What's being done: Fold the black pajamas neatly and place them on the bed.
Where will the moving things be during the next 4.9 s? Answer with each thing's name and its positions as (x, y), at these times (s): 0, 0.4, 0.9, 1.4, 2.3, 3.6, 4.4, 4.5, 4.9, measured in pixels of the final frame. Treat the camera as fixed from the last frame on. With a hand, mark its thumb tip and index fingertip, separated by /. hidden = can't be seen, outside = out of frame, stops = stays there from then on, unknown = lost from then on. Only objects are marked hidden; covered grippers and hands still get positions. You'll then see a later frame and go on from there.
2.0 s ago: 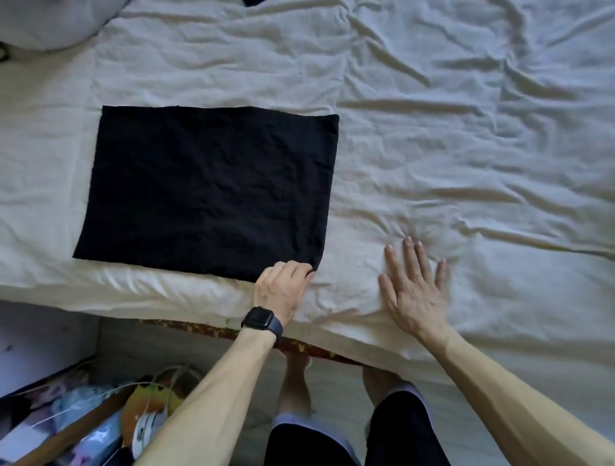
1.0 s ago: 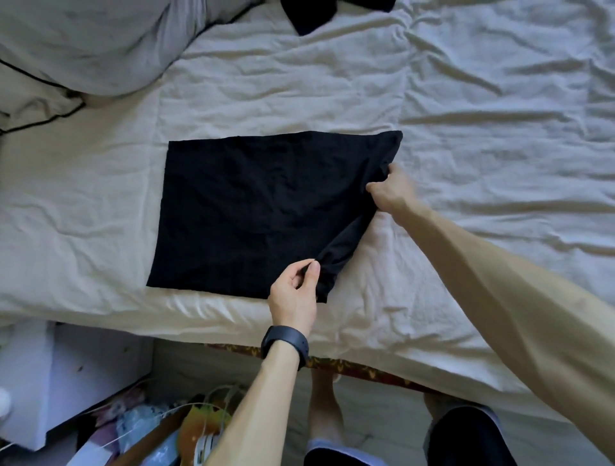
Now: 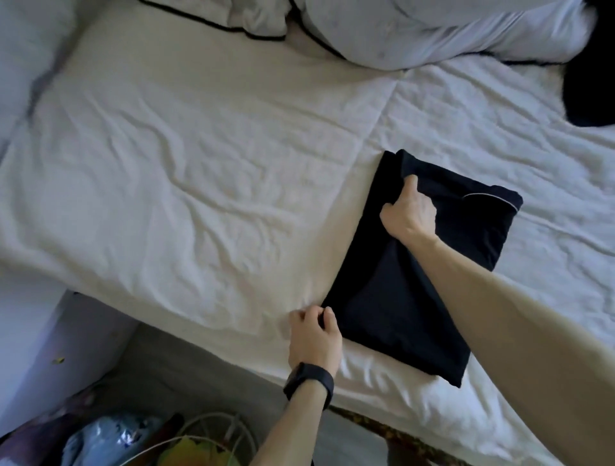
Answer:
black pajama pants with white piping: (418, 269) (414, 269) (420, 261) (422, 269) (419, 318) (414, 327) stops
left hand: (325, 307)/(326, 314) (313, 304)/(315, 310) (337, 298)/(327, 315) (338, 314)/(332, 326) (328, 362)/(316, 379) (396, 280)/(405, 243) (394, 254)/(400, 224) (392, 253)/(394, 218) (351, 354)/(319, 326)
right hand: (394, 206)/(406, 185) (361, 195)/(378, 176) (453, 333)/(476, 335) (457, 370)/(446, 374) (463, 437)/(464, 429) (453, 300)/(482, 275) (456, 272)/(477, 252) (463, 276)/(486, 257) (456, 414)/(449, 408)

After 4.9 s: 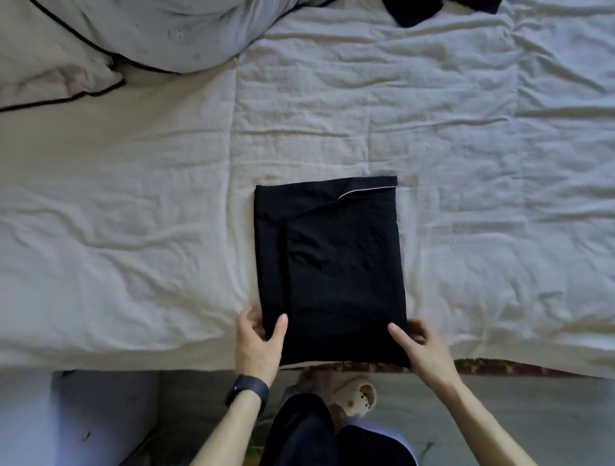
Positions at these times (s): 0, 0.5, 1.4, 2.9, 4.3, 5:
black pajama pants with white piping: (332, 271) (332, 278) (334, 359) (330, 271) stops
left hand: (287, 317)/(257, 307) (285, 363)/(275, 354) (253, 441)/(244, 432) (271, 229)/(263, 229) (275, 246)/(261, 255) (272, 254)/(265, 248)
right hand: (390, 324)/(395, 322) (391, 350)/(390, 350) (410, 445)/(422, 427) (397, 229)/(398, 242) (387, 243)/(397, 245) (389, 259)/(392, 242)

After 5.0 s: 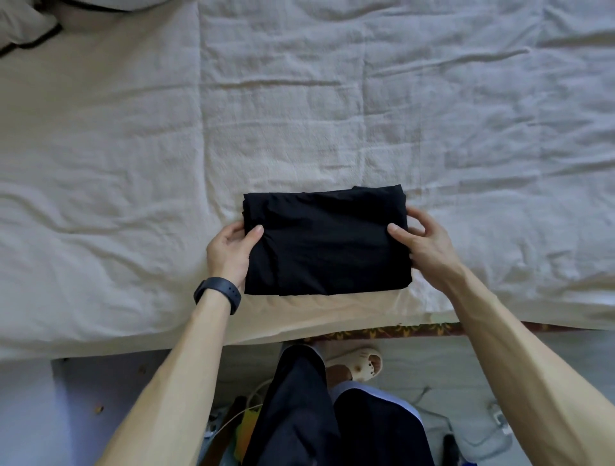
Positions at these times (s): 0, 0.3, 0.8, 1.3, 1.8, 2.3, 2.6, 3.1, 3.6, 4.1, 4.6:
black pajama pants with white piping: (327, 242) (379, 241) hidden hidden hidden hidden hidden hidden hidden hidden hidden
left hand: (262, 227)/(254, 221) (283, 211)/(269, 199) unknown
right hand: (391, 225)/(394, 206) (485, 232)/(502, 204) unknown

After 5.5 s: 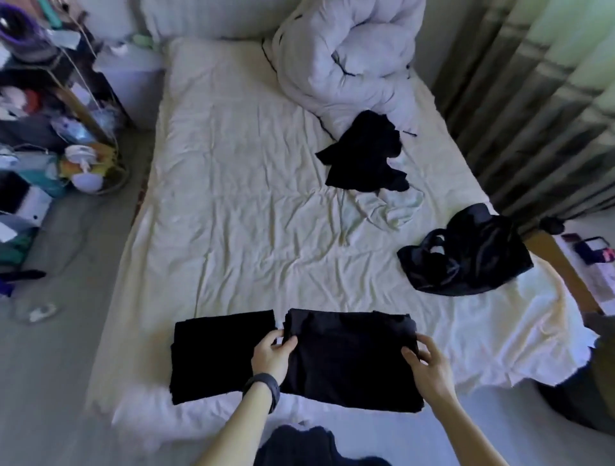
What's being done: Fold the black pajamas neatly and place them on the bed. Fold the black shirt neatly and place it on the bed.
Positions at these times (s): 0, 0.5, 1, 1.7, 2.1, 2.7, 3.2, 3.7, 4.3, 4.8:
black pajama pants with white piping: (351, 359) (348, 355) (340, 347) stops
black shirt with pale cuffs and paw prints: (468, 253) (468, 253) (468, 253) (468, 253) (468, 253) (468, 253) (468, 253) (468, 253) (460, 252) (305, 218)
left hand: (297, 340)/(293, 337) (302, 350)/(294, 351) (292, 344)/(290, 338) (298, 337)/(284, 333) (332, 348)/(320, 326) (331, 346)/(321, 323) (328, 353)/(320, 327) (327, 349)/(314, 328) (338, 304)/(333, 294) (295, 232)/(279, 200)
right hand: (404, 349)/(406, 336) (383, 339)/(385, 329) (371, 332)/(374, 324) (369, 321)/(371, 319) (377, 322)/(382, 316) (355, 336)/(358, 315) (351, 345)/(351, 322) (359, 336)/(358, 318) (421, 283)/(425, 287) (319, 173)/(317, 181)

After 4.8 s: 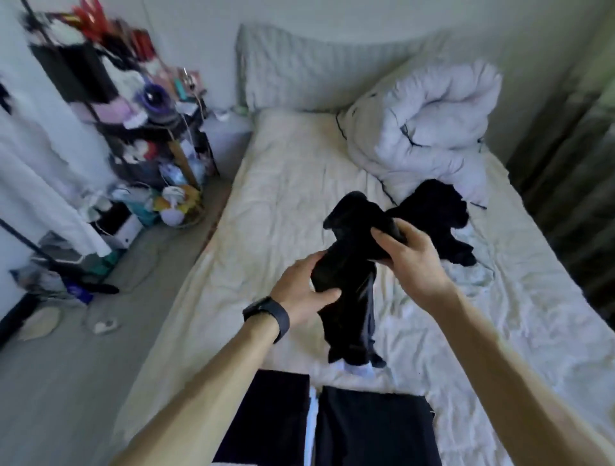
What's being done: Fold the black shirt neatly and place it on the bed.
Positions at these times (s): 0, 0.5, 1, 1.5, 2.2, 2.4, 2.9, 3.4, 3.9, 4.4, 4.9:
black shirt with pale cuffs and paw prints: (353, 274) outside outside outside (91, 92) (122, 66) (218, 38) (260, 48) (276, 46) (263, 38) (244, 67)
left hand: (339, 288)/(328, 251) outside outside outside outside outside outside (285, 49)/(286, 54) outside/(296, 4) outside outside
right hand: (374, 231)/(371, 238) outside outside outside (146, 43)/(130, 33) (187, 43)/(160, 24) outside outside (300, 1)/(291, 14) outside/(267, 2) (262, 53)/(267, 57)

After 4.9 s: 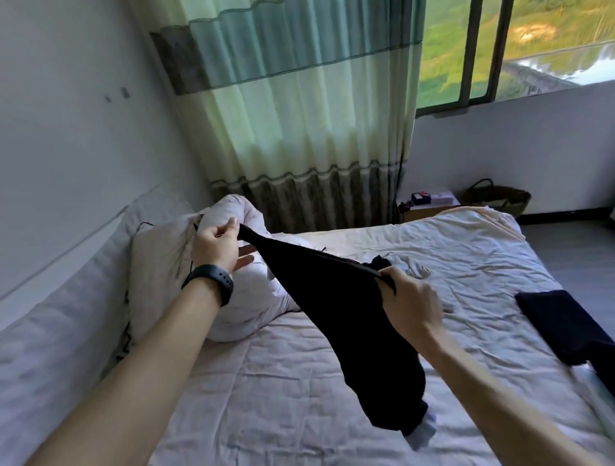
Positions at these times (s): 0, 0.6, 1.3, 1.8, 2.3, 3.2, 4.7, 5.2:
black shirt with pale cuffs and paw prints: (356, 327) (312, 381) (245, 354) (248, 351) (289, 368) (247, 389) (220, 363) (239, 365)
left hand: (235, 217)/(241, 228) (331, 348)/(319, 324) (213, 277)/(212, 273) (188, 207)/(191, 204) (275, 229)/(285, 218) (256, 276)/(253, 278) (201, 242)/(199, 244) (183, 245)/(180, 243)
right hand: (378, 279)/(378, 277) (327, 270)/(320, 279) (337, 251)/(339, 256) (340, 241)/(340, 246) (353, 343)/(358, 330) (291, 319)/(312, 290) (265, 267)/(278, 256) (310, 262)/(309, 255)

